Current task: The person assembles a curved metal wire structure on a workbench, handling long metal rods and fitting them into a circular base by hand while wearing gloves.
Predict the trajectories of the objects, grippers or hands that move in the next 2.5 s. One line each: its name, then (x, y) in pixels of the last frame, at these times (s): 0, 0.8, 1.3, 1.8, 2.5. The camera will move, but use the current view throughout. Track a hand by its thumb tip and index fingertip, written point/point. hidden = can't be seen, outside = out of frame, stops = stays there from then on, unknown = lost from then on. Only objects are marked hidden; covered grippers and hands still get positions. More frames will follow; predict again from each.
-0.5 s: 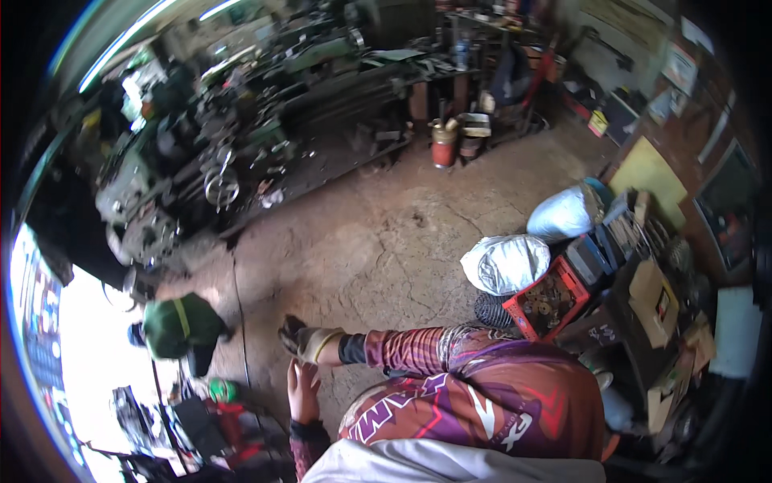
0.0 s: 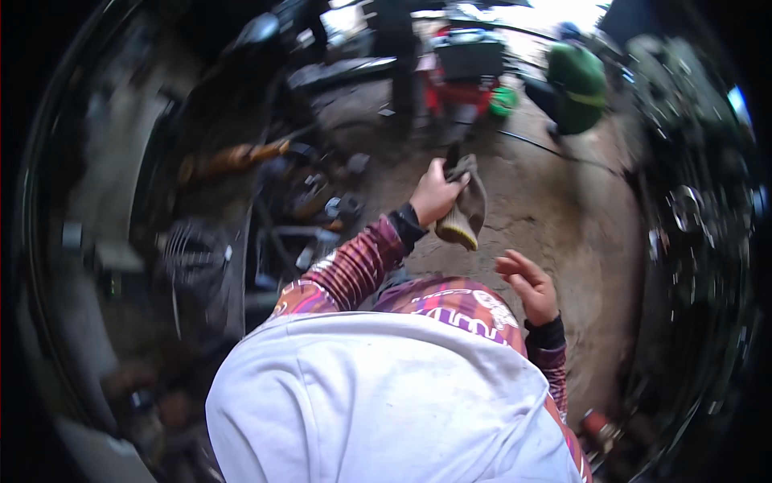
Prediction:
gray work glove with yellow-edged cuff: (464, 205) (200, 233) (208, 229) (208, 229) hidden
left hand: (465, 176)/(449, 162) (244, 218)/(222, 210) (408, 211)/(412, 187) (458, 211)/(448, 207) (523, 161)/(513, 162)
right hand: (511, 277)/(506, 252) (483, 276)/(489, 269) (488, 329)/(488, 331) (547, 278)/(545, 278) (577, 267)/(574, 270)

